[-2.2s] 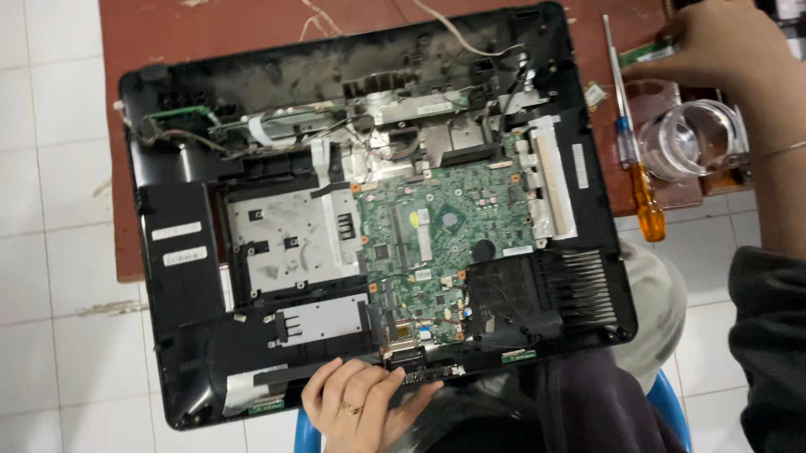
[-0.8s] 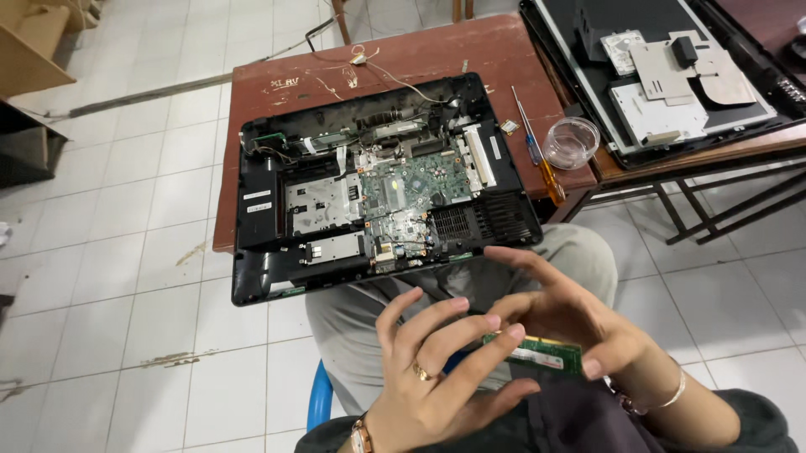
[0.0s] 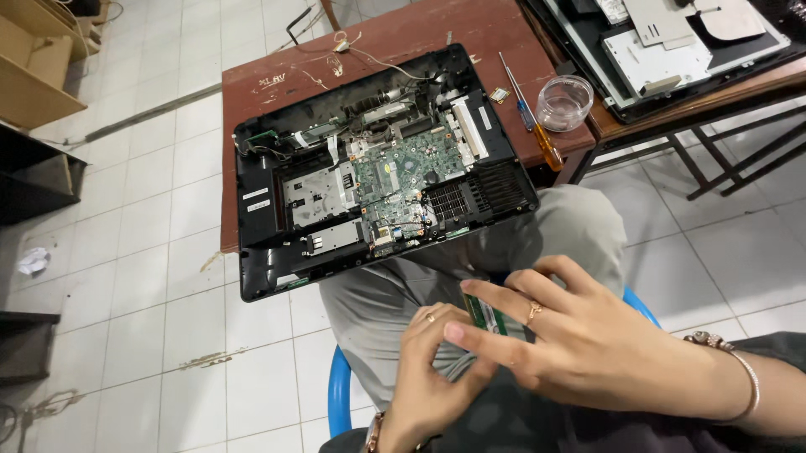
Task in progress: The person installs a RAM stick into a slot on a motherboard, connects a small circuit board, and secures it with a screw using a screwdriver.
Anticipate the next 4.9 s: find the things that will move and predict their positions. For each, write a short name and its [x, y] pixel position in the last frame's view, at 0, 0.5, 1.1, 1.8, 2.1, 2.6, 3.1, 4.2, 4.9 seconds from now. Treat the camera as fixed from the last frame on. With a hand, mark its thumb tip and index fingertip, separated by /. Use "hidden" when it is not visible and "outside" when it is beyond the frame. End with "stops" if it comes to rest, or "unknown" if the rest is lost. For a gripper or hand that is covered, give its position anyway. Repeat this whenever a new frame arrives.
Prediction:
green RAM stick: [486, 316] [450, 265] [418, 159] [390, 178] stops
left hand: [493, 347]/[472, 347] [449, 273]/[439, 285] [403, 181]/[386, 183] [364, 190]/[364, 196] [363, 194]/[362, 199] [362, 193]/[360, 198] [364, 193]/[362, 198] stops
right hand: [520, 355]/[451, 330] [465, 299]/[442, 240] [430, 190]/[412, 123] [408, 201]/[391, 168] [404, 205]/[388, 171] [399, 205]/[387, 174] [399, 201]/[380, 171] [389, 177]/[405, 176] [396, 175]/[404, 176]

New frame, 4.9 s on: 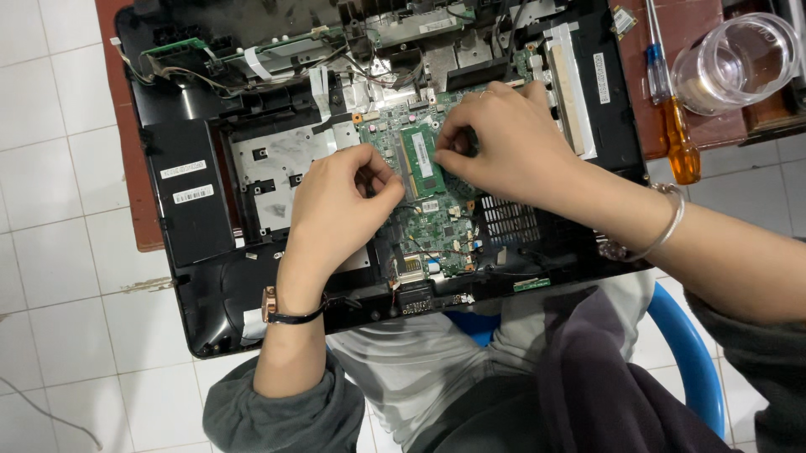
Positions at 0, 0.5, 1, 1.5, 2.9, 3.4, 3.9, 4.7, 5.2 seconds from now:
left hand: [393, 186]/[387, 195] [397, 182]/[389, 192] [396, 183]/[388, 193] [397, 185]/[389, 193] [391, 188]/[386, 193] [395, 189]/[389, 196] [403, 190]/[396, 191] [400, 184]/[394, 193] [401, 156]/[387, 182]
right hand: [435, 155]/[446, 155] [438, 195]/[442, 157] [435, 197]/[440, 157] [435, 196]/[442, 159] [436, 191]/[429, 136] [443, 178]/[429, 145] [457, 178]/[442, 160] [477, 194]/[435, 176] [528, 175]/[485, 144]

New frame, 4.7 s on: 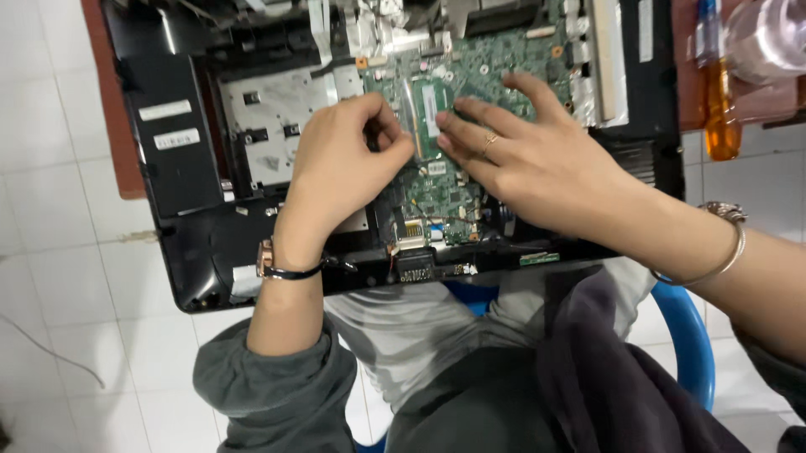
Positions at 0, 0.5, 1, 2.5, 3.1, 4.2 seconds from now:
left hand: [404, 141]/[397, 151] [407, 108]/[390, 137] [431, 135]/[432, 133] [307, 221]/[265, 174] stops
right hand: [487, 158]/[443, 135] [547, 138]/[503, 98] [637, 205]/[634, 166] [631, 190]/[693, 116] [626, 193]/[666, 117] [731, 102]/[757, 44]

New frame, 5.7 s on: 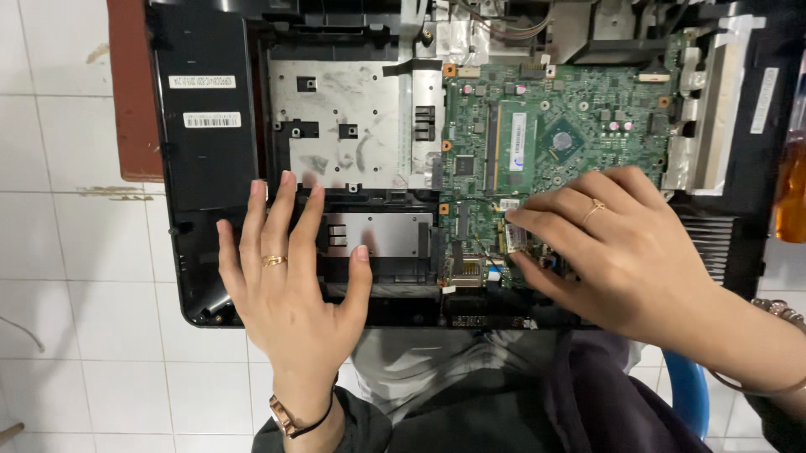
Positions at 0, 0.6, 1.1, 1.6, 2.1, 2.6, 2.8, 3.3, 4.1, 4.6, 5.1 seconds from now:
small wireless card with white label: [514, 235] [493, 230] [486, 226] stops
left hand: [356, 241]/[322, 190] [355, 242]/[325, 195] [354, 240]/[323, 194] [354, 240]/[324, 194] [356, 241]/[328, 195] [357, 241]/[327, 195] [356, 241]/[329, 198] [358, 242]/[328, 195] [355, 240]/[329, 196] [354, 238]/[332, 200] [352, 249]/[331, 211]
right hand: [507, 251]/[514, 218] [501, 242]/[514, 213] [497, 251]/[515, 208] [499, 246]/[511, 204] [495, 245]/[514, 203] [495, 242]/[509, 201] [494, 243]/[507, 205] [519, 233]/[525, 208] [513, 212]/[482, 208] [505, 196]/[479, 200] [505, 207]/[476, 209]

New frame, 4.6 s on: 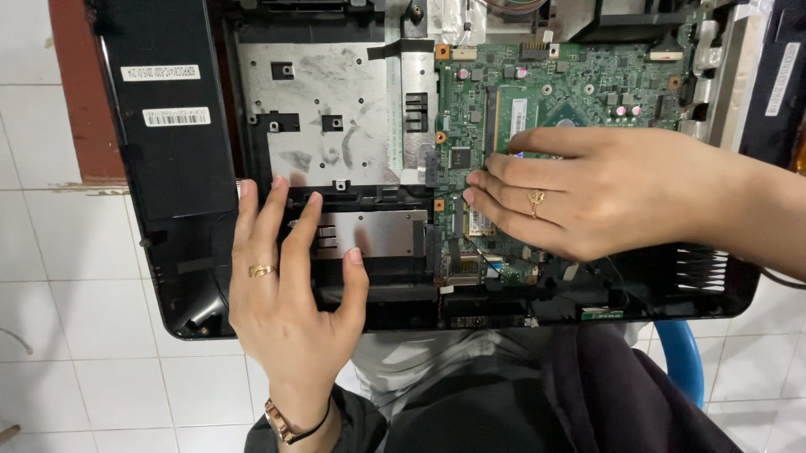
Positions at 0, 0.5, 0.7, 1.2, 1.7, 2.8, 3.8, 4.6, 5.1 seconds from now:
left hand: [344, 242]/[317, 201] [342, 255]/[317, 213] [355, 265]/[331, 219] [510, 263]/[494, 208] [495, 244]/[501, 205] [501, 244]/[490, 211] [453, 334]/[442, 226] [445, 331]/[450, 227] [448, 322]/[450, 218]
right hand: [506, 189]/[478, 194] [506, 202]/[475, 206] [611, 206]/[566, 202] [526, 334]/[526, 275] [509, 329]/[517, 252] [502, 330]/[507, 233] [500, 341]/[501, 232] [480, 338]/[495, 230] [477, 329]/[491, 224]

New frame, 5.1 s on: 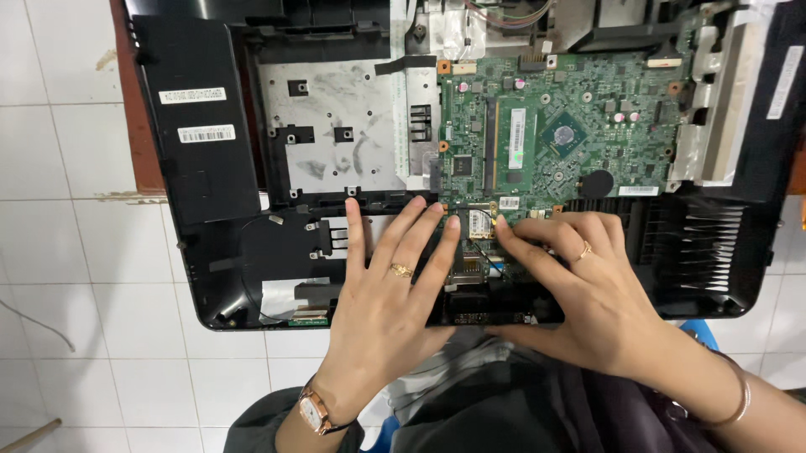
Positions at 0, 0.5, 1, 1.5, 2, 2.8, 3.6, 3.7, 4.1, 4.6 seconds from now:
small wireless card with white label: [480, 223] [497, 230] hidden hidden hidden hidden [494, 231] [495, 231] [494, 233] [492, 238]
left hand: [459, 322]/[458, 221] [478, 251]/[488, 224] [479, 197]/[481, 218] [490, 199]/[488, 218] [485, 202]/[484, 220] [499, 244]/[481, 244] [472, 218]/[469, 222] [471, 216]/[468, 221] [472, 216]/[471, 223] [467, 211]/[468, 221]
right hand: [488, 329]/[499, 226] [497, 348]/[508, 243] [486, 335]/[501, 234] [491, 334]/[502, 231] [486, 331]/[501, 235] [487, 340]/[503, 236] [482, 343]/[500, 240] stops

